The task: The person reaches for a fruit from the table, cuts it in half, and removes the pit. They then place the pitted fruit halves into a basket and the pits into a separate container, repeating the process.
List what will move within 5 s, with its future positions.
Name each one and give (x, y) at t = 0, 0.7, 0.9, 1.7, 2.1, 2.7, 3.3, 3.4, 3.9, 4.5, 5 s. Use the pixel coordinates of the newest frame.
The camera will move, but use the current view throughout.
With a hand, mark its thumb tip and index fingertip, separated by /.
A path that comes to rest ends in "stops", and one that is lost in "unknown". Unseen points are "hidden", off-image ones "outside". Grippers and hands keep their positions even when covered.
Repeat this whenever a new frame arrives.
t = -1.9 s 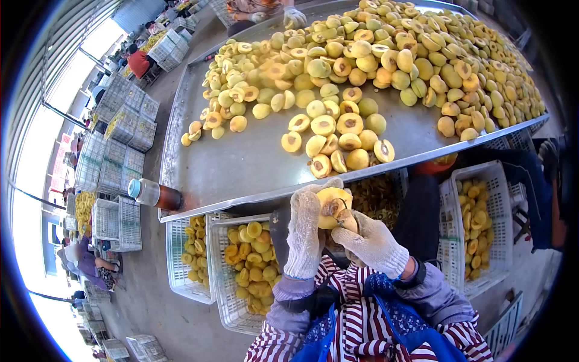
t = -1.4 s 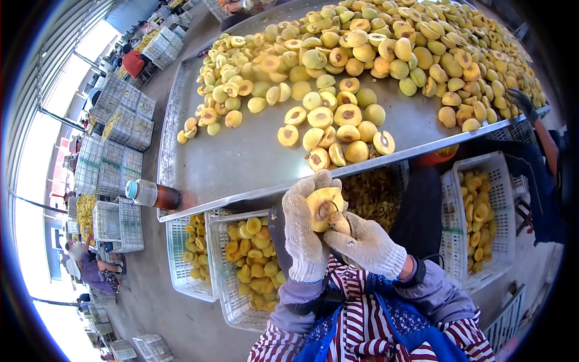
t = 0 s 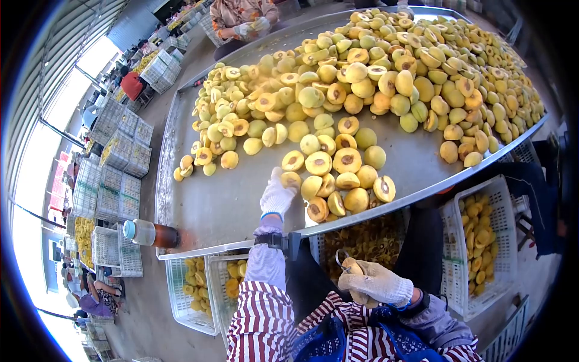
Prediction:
pitting knife with wooden handle and curved blade: (350, 265) (348, 262) (348, 264) (377, 253) (354, 270) (362, 273) (376, 270) (376, 269) (381, 276) (387, 285) (390, 300)
yellow peach half: (290, 180) (322, 239) (334, 250) (343, 258) (337, 255) (360, 259) (357, 265) (361, 265) (381, 267) (406, 269) (384, 270)
left hand: (296, 185)/(278, 172) (315, 240)/(316, 214) (310, 248)/(324, 221) (356, 264)/(346, 238) (319, 253)/(330, 226) (348, 271)/(349, 234) (377, 245)/(379, 229) (379, 247)/(382, 231) (391, 256)/(392, 232) (401, 278)/(408, 248) (358, 241)/(394, 238)
right hand: (341, 280)/(338, 275) (336, 280)/(336, 274) (336, 280)/(339, 275) (362, 270)/(355, 261) (343, 286)/(343, 279) (349, 289)/(344, 293) (364, 286)/(362, 295) (366, 286)/(360, 294) (377, 284)/(372, 300) (384, 286)/(393, 307) (393, 297)/(401, 311)

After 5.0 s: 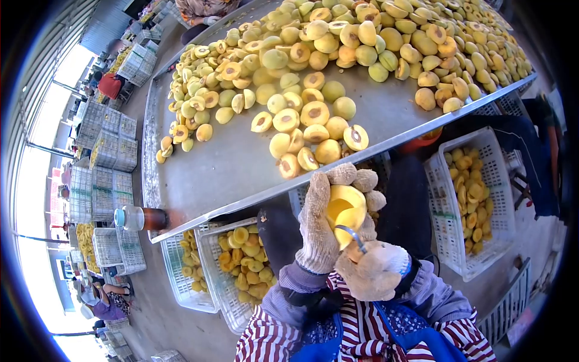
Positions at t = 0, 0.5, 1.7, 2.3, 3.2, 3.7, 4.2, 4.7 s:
pitting knife with wooden handle and curved blade: (356, 248) (327, 229) (330, 218) (337, 235) (339, 211) (337, 199) (358, 192) (345, 216)
orange-yellow peach half: (289, 165) (289, 165) (330, 194) (343, 210) hidden hidden hidden hidden
yellow peach half: (280, 145) (280, 145) (280, 145) (280, 145) (283, 139) (321, 174) (327, 185) (324, 203)
left hand: (309, 180)/(352, 176) (275, 182)/(259, 174) (303, 180)/(321, 171) (318, 185)/(352, 181) (294, 149)/(280, 129) (293, 169)/(312, 155) (329, 189)/(311, 160) (304, 201)/(314, 174)
right hand: (360, 244)/(371, 262) (322, 250)/(326, 258) (320, 237)/(325, 245) (336, 245)/(344, 269) (330, 229)/(331, 233) (323, 210)/(323, 212) (341, 206)/(339, 208) (332, 232)/(332, 222)

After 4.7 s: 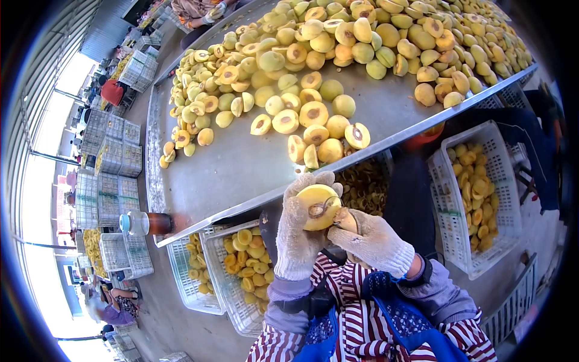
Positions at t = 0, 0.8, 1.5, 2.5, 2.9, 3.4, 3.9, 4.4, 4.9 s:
pitting knife with wooden handle and curved blade: (343, 218) (343, 225) (353, 227) (361, 237) (330, 235) (337, 210) (346, 213) (346, 223) (361, 234)
yellow peach half: (318, 206) (325, 210) (341, 208) (308, 205) hidden hidden hidden hidden hidden
yellow peach half: (296, 148) (296, 148) (296, 148) (296, 148) (296, 148) (298, 165) (306, 184) (329, 208) (355, 216)
left hand: (297, 205)/(309, 177) (296, 219)/(308, 175) (340, 216)/(334, 185) (270, 193)/(298, 175) (277, 178)/(270, 160) (302, 169)/(296, 153) (302, 182)/(305, 160) (302, 206)/(316, 177) (354, 228)/(346, 188)
right hand: (329, 234)/(331, 223) (329, 242)/(329, 236) (341, 247)/(347, 259) (361, 251)/(366, 271) (326, 256)/(341, 269) (331, 223)/(335, 227) (336, 231)/(337, 220) (333, 240)/(338, 214) (345, 255)/(352, 262)

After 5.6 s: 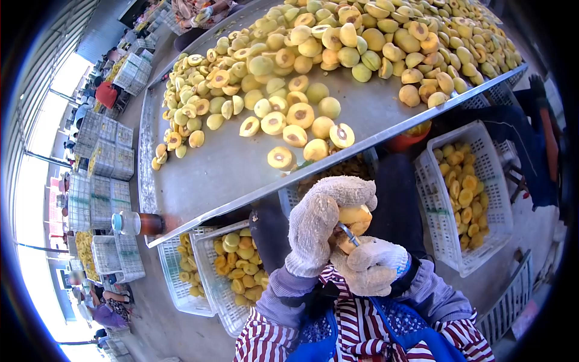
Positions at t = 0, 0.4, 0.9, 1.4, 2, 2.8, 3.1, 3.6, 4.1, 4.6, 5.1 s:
pitting knife with wooden handle and curved blade: (347, 241) (348, 237) (339, 222) (325, 224) (320, 215) (300, 220) (300, 220) (302, 220) (321, 205) (306, 223) (299, 228)
yellow peach half: (354, 219) (314, 210) hidden hidden hidden hidden hidden hidden hidden hidden hidden
yellow peach half: (280, 157) (280, 157) (280, 157) (281, 154) (259, 184) (263, 209) (273, 199) (272, 202) (285, 194) (260, 204) (273, 213)
left hand: (326, 206)/(358, 189) (284, 184)/(322, 175) (231, 207)/(231, 202) (285, 155)/(273, 149) (262, 179)/(265, 167) (239, 210)/(260, 177) (255, 201)/(272, 175) (251, 207)/(274, 173) (274, 187)/(273, 161) (242, 201)/(260, 172) (256, 220)/(273, 183)
right hand: (351, 252)/(338, 271) (348, 252)/(349, 267) (330, 241)/(336, 248) (316, 241)/(325, 246) (304, 232)/(314, 227) (285, 240)/(296, 234) (285, 241)/(290, 246) (287, 241)/(292, 245) (302, 221)/(307, 224) (291, 246)/(296, 234) (285, 250)/(295, 257)

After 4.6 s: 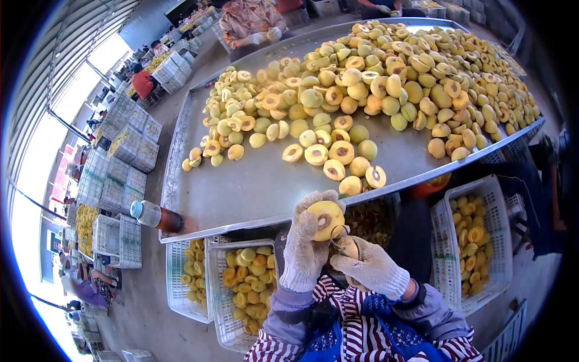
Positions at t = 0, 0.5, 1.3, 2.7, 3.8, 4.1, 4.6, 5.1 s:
pitting knife with wooden handle and curved blade: (346, 244) (344, 246) (350, 284) (354, 233) (355, 237) (363, 237) (358, 246) (360, 249)
yellow peach half: (325, 220) (341, 227) hidden hidden hidden hidden hidden hidden
yellow peach half: (334, 170) (334, 170) (334, 170) (337, 168) (345, 219) (357, 219) (337, 227) (353, 234)
left hand: (308, 215)/(319, 195) (324, 231)/(334, 205) (356, 263)/(359, 246) (336, 170)/(332, 152) (325, 217)/(336, 197) (341, 211)/(346, 191) (334, 226)/(334, 203) (334, 233)/(340, 210)
right hand: (333, 261)/(334, 253) (331, 263)/(335, 271) (351, 291)/(357, 308) (346, 245)/(355, 255) (345, 248)/(346, 238) (349, 251)/(346, 247) (347, 261)/(351, 252) (348, 260)/(354, 252)

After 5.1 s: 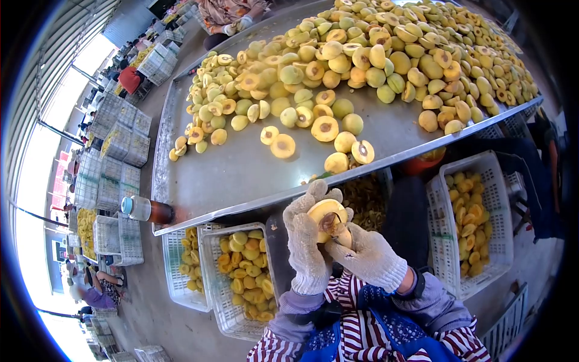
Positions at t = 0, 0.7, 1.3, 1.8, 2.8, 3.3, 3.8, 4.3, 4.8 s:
pitting knife with wooden handle and curved blade: (341, 233) (338, 247) (337, 261) (339, 233) (345, 208) (345, 216) (347, 220) (344, 235) (351, 239)
yellow peach half: (327, 218) (339, 225) (286, 219) hidden hidden hidden hidden hidden hidden
yellow peach half: (337, 163) (337, 163) (337, 163) (341, 161) (331, 188) (331, 194) (343, 199) (342, 212) (339, 209)
left hand: (301, 219)/(313, 192) (335, 226)/(340, 211) (258, 197)/(287, 192) (344, 164)/(339, 149) (308, 179)/(332, 164) (329, 195)/(326, 170) (332, 184)/(341, 176) (348, 213)/(352, 188) (351, 207)/(351, 186)
right hand: (326, 247)/(335, 236) (330, 263)/(337, 278) (332, 276)/(331, 287) (334, 250)/(336, 259) (329, 222)/(334, 217) (331, 228)/(327, 230) (332, 235)/(340, 249) (339, 246)/(344, 267) (360, 242)/(356, 252)

